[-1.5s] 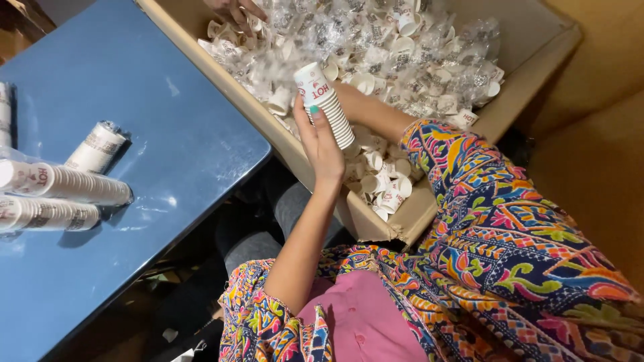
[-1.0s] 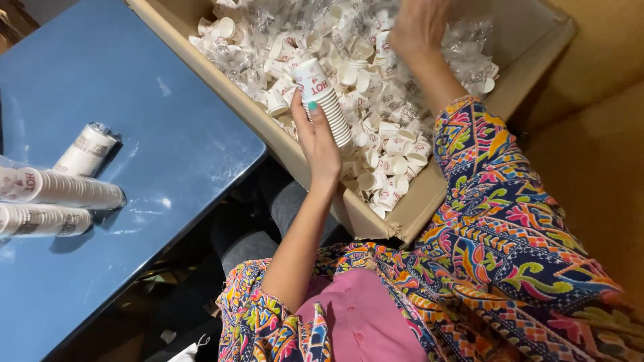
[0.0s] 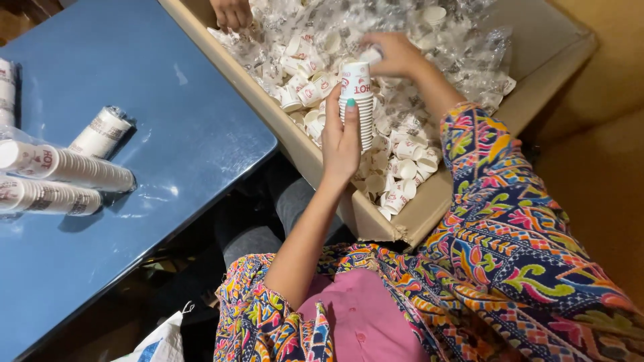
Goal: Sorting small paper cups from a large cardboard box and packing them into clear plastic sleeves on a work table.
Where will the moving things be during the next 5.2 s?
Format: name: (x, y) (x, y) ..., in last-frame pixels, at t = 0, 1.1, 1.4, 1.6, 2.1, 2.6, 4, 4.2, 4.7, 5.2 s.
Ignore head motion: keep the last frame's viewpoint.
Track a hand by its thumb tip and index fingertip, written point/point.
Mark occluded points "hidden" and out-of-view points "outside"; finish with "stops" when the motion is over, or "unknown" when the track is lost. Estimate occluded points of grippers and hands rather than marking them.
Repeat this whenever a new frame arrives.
tall stack of paper cups: (357, 106) (363, 109) (361, 110) (362, 112) (359, 112) (360, 112) (321, 109) (316, 106) (324, 103) (360, 104)
small white paper cup: hidden hidden (360, 53) (375, 47) (356, 78) hidden hidden hidden hidden hidden
left hand: (348, 104)/(342, 84) (358, 102)/(356, 86) (356, 102)/(354, 88) (357, 103)/(354, 91) (358, 108)/(347, 84) (352, 107)/(343, 85) (316, 109)/(291, 95) (313, 108)/(281, 92) (316, 107)/(290, 84) (355, 106)/(344, 73)
right hand: (368, 70)/(363, 42) (359, 118)/(349, 99) (365, 61)/(363, 44) (386, 42)/(378, 26) (365, 63)/(351, 65) (348, 75)/(355, 66) (361, 175)/(299, 96) (367, 163)/(301, 89) (353, 96)/(347, 89) (375, 53)/(383, 45)

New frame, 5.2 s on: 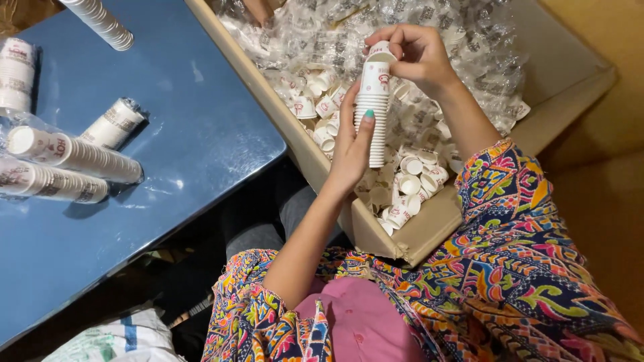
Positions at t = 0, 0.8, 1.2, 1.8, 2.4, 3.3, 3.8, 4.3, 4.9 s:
tall stack of paper cups: (373, 113) (375, 112) (378, 113) (379, 112) (382, 105) (377, 110) (209, 121) (202, 141) (134, 210)
clear plastic sleeve: hidden hidden hidden hidden hidden hidden hidden (399, 104) (412, 56)
left hand: (369, 114)/(359, 82) (366, 112)/(353, 82) (373, 116)/(361, 83) (374, 118)/(363, 87) (368, 112)/(356, 80) (375, 115)/(355, 82) (253, 132)/(200, 126) (239, 139)/(192, 135) (249, 232)/(196, 239)
right hand: (391, 65)/(399, 58) (401, 82)/(394, 80) (406, 82)/(403, 79) (417, 62)/(406, 58) (410, 102)/(399, 93) (420, 57)/(405, 59) (385, 107)/(382, 96) (398, 113)/(387, 87) (417, 55)/(424, 37)

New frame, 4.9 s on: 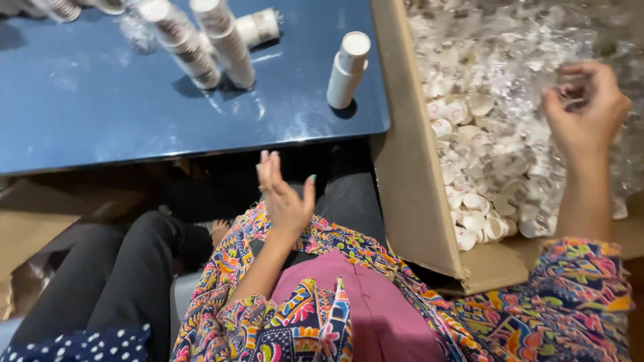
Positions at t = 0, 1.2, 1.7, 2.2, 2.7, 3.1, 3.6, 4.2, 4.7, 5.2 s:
tall stack of paper cups: (347, 71) (347, 71) (347, 71) (347, 71) (347, 71) (347, 71) (347, 71) (347, 71) (325, 77) (276, 87)
clear plastic sleeve: (538, 90) (517, 65) (351, 11) (268, 158) (243, 160) (262, 149) (300, 35) (332, 43) (327, 83) (278, 96)
left hand: (306, 177)/(266, 158) (288, 324)/(369, 332) (360, 121)/(383, 98) (286, 100)/(280, 66) (285, 90)/(263, 63) (305, 87)/(282, 54) (330, 34)/(331, 20) (312, 74)/(314, 60) (313, 107)/(314, 99) (310, 103)/(310, 99)
right hand: (545, 92)/(563, 77) (538, 83)/(558, 69) (425, 69)/(471, 45) (344, 125)/(335, 120) (320, 110)/(306, 104) (328, 94)/(324, 84) (370, 28)/(372, 24) (347, 67)/(345, 62) (340, 91)/(344, 93) (328, 69)/(320, 79)

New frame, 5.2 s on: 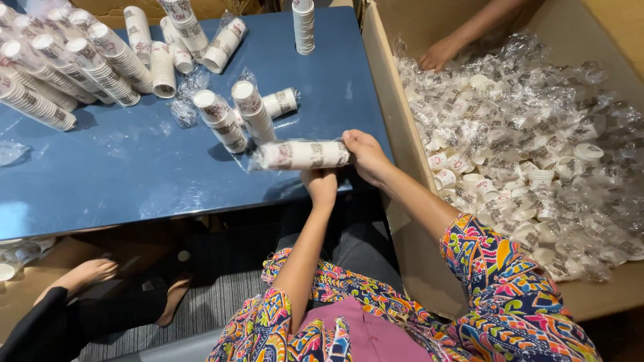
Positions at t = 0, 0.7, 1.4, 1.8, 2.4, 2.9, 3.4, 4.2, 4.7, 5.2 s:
tall stack of paper cups: (305, 155) (314, 186) (319, 170) (299, 165) (303, 176) (305, 157) (315, 146) (310, 136) (268, 156) (197, 162)
clear plastic sleeve: (301, 155) (318, 183) (331, 172) (312, 163) (315, 173) (312, 154) (319, 143) (312, 132) (268, 155) (198, 162)
left hand: (329, 161)/(329, 157) (315, 146)/(321, 140) (338, 178)/(305, 145) (314, 179)/(287, 148) (304, 165)/(305, 153) (301, 166)/(301, 160) (321, 173)/(315, 154) (317, 162)/(306, 167) (300, 168)/(277, 147) (222, 170)/(189, 170)
right hand: (345, 133)/(337, 141) (355, 122)/(347, 135) (351, 135)/(353, 113) (321, 176)/(308, 149) (322, 187)/(311, 156) (323, 172)/(313, 157) (340, 152)/(344, 147) (322, 163)/(330, 161) (323, 177)/(320, 172) (329, 167)/(312, 163)

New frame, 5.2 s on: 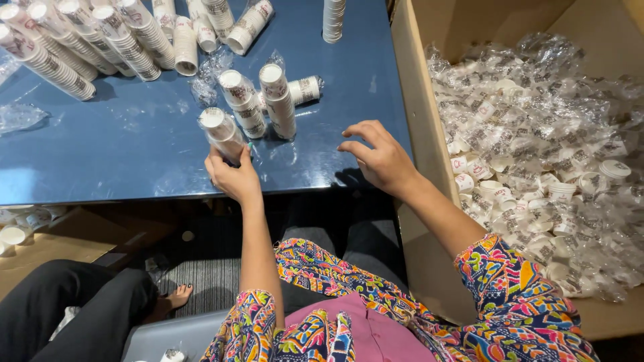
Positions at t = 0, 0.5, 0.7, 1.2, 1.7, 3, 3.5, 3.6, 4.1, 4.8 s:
tall stack of paper cups: (224, 135) (224, 113) stops
clear plastic sleeve: (224, 135) (224, 113) stops
short stack of paper cups: hidden hidden hidden hidden (500, 193) (517, 179) (497, 172) (497, 174) (494, 169) (495, 177)
left hand: (248, 145)/(216, 141) (299, 152)/(249, 165) (404, 174)/(376, 156) (512, 208)/(527, 167) (490, 211)/(503, 175) (508, 185)/(512, 179) (491, 173)/(493, 160) (490, 175)/(491, 162) (486, 173)/(487, 159) (487, 178)/(492, 163)
right hand: (361, 153)/(345, 147) (386, 148)/(372, 139) (441, 160)/(434, 152) (547, 203)/(553, 197) (506, 213)/(508, 200) (536, 186)/(547, 170) (476, 232)/(472, 217) (473, 238)/(468, 228) (584, 225)/(596, 217) (523, 204)/(529, 194)

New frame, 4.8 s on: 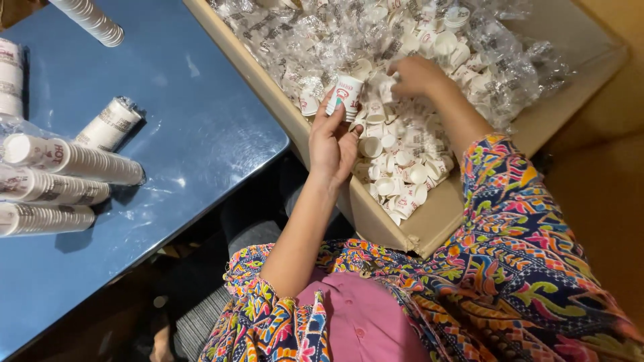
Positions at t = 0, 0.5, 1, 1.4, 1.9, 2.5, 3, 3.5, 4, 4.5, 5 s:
short stack of paper cups: (345, 99) (347, 99) (354, 100) (362, 99) (360, 101) (358, 100) (355, 100) (357, 104) (356, 108) (358, 96) (355, 92)
left hand: (338, 106)/(336, 86) (339, 107)/(338, 86) (345, 107)/(348, 90) (351, 105)/(357, 89) (349, 106)/(353, 88) (352, 104)/(353, 87) (349, 100)/(344, 89) (344, 102)/(342, 92) (347, 101)/(344, 92) (337, 87)/(360, 84) (340, 85)/(365, 84)
right hand: (396, 96)/(397, 82) (393, 114)/(387, 93) (386, 83)/(371, 62) (371, 73)/(355, 79) (369, 105)/(374, 96) (378, 75)/(381, 72) (385, 58)/(375, 46) (360, 115)/(358, 92) (369, 74)/(385, 71) (372, 88)/(376, 82) (373, 86)/(378, 82)

